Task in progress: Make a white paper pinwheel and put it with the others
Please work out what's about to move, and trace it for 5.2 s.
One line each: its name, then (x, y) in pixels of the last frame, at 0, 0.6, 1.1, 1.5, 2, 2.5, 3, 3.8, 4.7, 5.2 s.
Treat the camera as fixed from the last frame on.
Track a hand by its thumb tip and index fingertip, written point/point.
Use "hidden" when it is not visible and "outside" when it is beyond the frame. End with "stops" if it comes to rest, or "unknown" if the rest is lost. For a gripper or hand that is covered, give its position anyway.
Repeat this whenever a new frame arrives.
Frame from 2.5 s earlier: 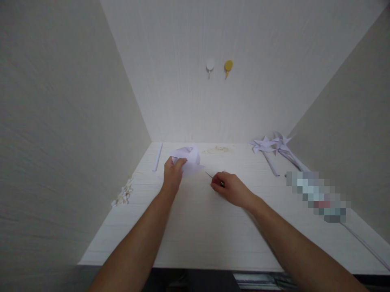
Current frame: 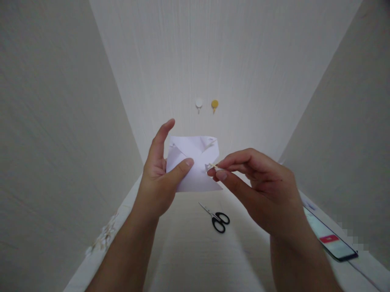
small white-tipped wooden stick: (214, 168) (212, 176) (213, 182) (213, 179) (212, 181) (213, 180) (210, 170) (212, 166) (209, 172) (210, 171)
left hand: (197, 159)/(167, 124) (198, 169)/(175, 131) (194, 165)/(196, 160) (194, 166)/(192, 150) (195, 166)/(192, 150) (195, 165)/(192, 150) (196, 169)/(192, 141) unknown
right hand: (216, 172)/(218, 169) (213, 180)/(211, 176) (216, 186)/(205, 174) (217, 183)/(207, 171) (215, 186)/(206, 172) (214, 184)/(209, 181) (211, 172)/(211, 173) (211, 169)/(212, 157) (210, 174)/(207, 174) (210, 173)/(209, 173)

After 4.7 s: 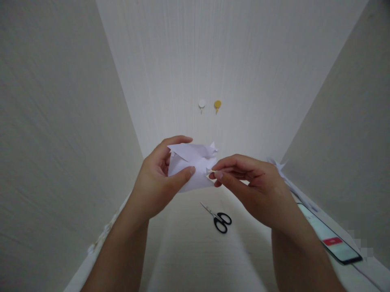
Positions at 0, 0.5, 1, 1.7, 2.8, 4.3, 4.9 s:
white paper pinwheel head: (194, 165) (195, 165) (195, 167) (197, 167) (194, 181) (192, 190) (193, 191)
small white-tipped wooden stick: (213, 171) (214, 170) (213, 171) (210, 173) (216, 159) (210, 169) (210, 169)
right hand: (214, 173)/(211, 174) (214, 172)/(213, 172) (212, 173)/(211, 173) (214, 177)/(210, 174) (218, 158)/(222, 158) (212, 168)/(216, 168) (212, 171)/(215, 168)

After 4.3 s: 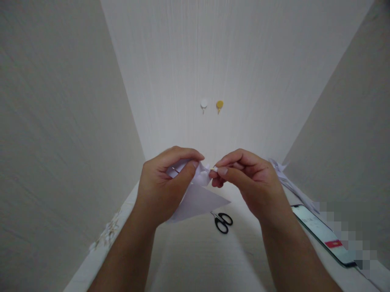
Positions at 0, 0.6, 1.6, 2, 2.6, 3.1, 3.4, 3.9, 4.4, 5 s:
white paper pinwheel head: (195, 190) (196, 191) (197, 188) (198, 179) (196, 175) (194, 167) (196, 172) (199, 177) (199, 182) (198, 185)
small white-tipped wooden stick: (213, 169) (213, 169) (210, 172) (210, 172) (210, 172) (208, 172) (207, 172) (206, 168) (207, 174) (208, 178)
left hand: (194, 162)/(202, 159) (198, 169)/(206, 170) (203, 172)/(209, 174) (204, 171)/(208, 174) (204, 171)/(208, 172) (195, 162)/(193, 147) (187, 158)/(191, 152) (199, 167)/(204, 173) (202, 172)/(209, 178) (203, 173)/(203, 175)
right hand: (215, 169)/(219, 168) (215, 171)/(218, 168) (211, 174)/(212, 174) (211, 173)/(212, 175) (209, 174)/(207, 169) (208, 172)/(212, 173) (208, 173)/(210, 173) (209, 172)/(212, 170) (209, 174)/(209, 173) (208, 180)/(204, 177)

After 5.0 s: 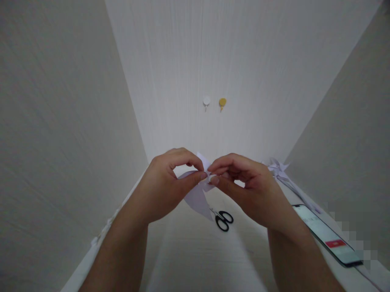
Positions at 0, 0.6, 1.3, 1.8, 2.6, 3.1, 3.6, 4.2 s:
white paper pinwheel head: (200, 183) (204, 171) (208, 166) (208, 175) (211, 172) (209, 168) (212, 170) (212, 173)
small white-tipped wooden stick: (210, 177) (214, 170) (216, 166) (214, 174) stops
left hand: (205, 172)/(205, 174) (203, 166)/(199, 151) (202, 160)/(206, 164) (205, 163)/(211, 164) (205, 166)/(208, 154) (198, 159)/(203, 158) (206, 165)/(213, 163) (207, 163)/(210, 164)
right hand: (210, 178)/(206, 175) (216, 170)/(212, 170) (219, 166)/(216, 164) (216, 172)/(213, 171) (221, 171)/(217, 170) (220, 169)/(216, 167) (221, 170)/(217, 168) (220, 171)/(214, 171)

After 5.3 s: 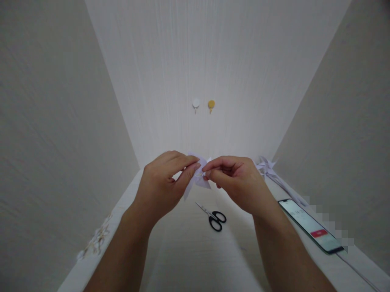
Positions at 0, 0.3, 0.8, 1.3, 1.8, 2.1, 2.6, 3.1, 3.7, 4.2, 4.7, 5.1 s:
white paper pinwheel head: (198, 173) (199, 173) (197, 174) (199, 173) (199, 172) (199, 171) (200, 171) (200, 171) (199, 174) (199, 179) (187, 175) (202, 153)
small white-tipped wooden stick: (204, 173) (202, 174) (203, 174) (203, 173) (204, 171) (203, 169) (203, 168) (203, 169) hidden hidden (200, 173) (213, 155)
left hand: (198, 165)/(201, 166) (196, 163)/(199, 166) (189, 161)/(195, 164) (188, 163)/(196, 164) (188, 163)/(195, 165) (188, 163)/(195, 168) (190, 166)/(197, 172) (191, 167)/(199, 171) (192, 169)/(201, 171) (193, 170)/(198, 172) (160, 150)/(163, 146) (183, 152)/(185, 152)
right hand: (206, 173)/(201, 173) (205, 173)/(200, 174) (207, 174)/(200, 174) (207, 175)/(200, 173) (207, 172)/(201, 170) (206, 169)/(202, 168) (205, 168)/(202, 168) (204, 168)/(201, 168) (206, 172)/(198, 172) (201, 176)/(199, 176) (202, 173)/(203, 170) (215, 157)/(217, 154)

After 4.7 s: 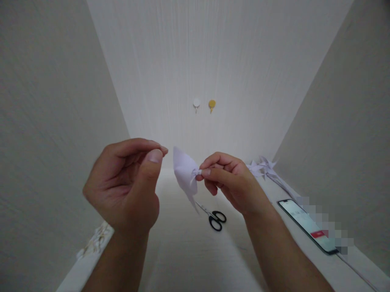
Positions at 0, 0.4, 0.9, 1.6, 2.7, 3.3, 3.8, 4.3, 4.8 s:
white paper pinwheel head: (186, 174) (202, 152) (204, 152) (206, 154) (210, 155) (209, 156) (206, 159) (204, 160) (203, 161)
small white-tipped wooden stick: (199, 172) (213, 155) (211, 157) hidden (214, 157) (211, 160) (209, 162) hidden hidden
left hand: (159, 149)/(162, 145) (182, 152)/(184, 151) (197, 153)/(200, 152) (200, 153)/(205, 155) (217, 173)/(223, 154) (206, 172)/(219, 151) (208, 163)/(207, 155) (209, 166)/(207, 162) (207, 167)/(208, 165)
right hand: (201, 173)/(202, 170) (214, 156)/(216, 154) (213, 158)/(213, 156) (214, 164)/(209, 164) (217, 162)/(214, 158) (216, 164)/(212, 161) (213, 166)/(209, 163) (211, 167)/(208, 165) (208, 169)/(208, 165)

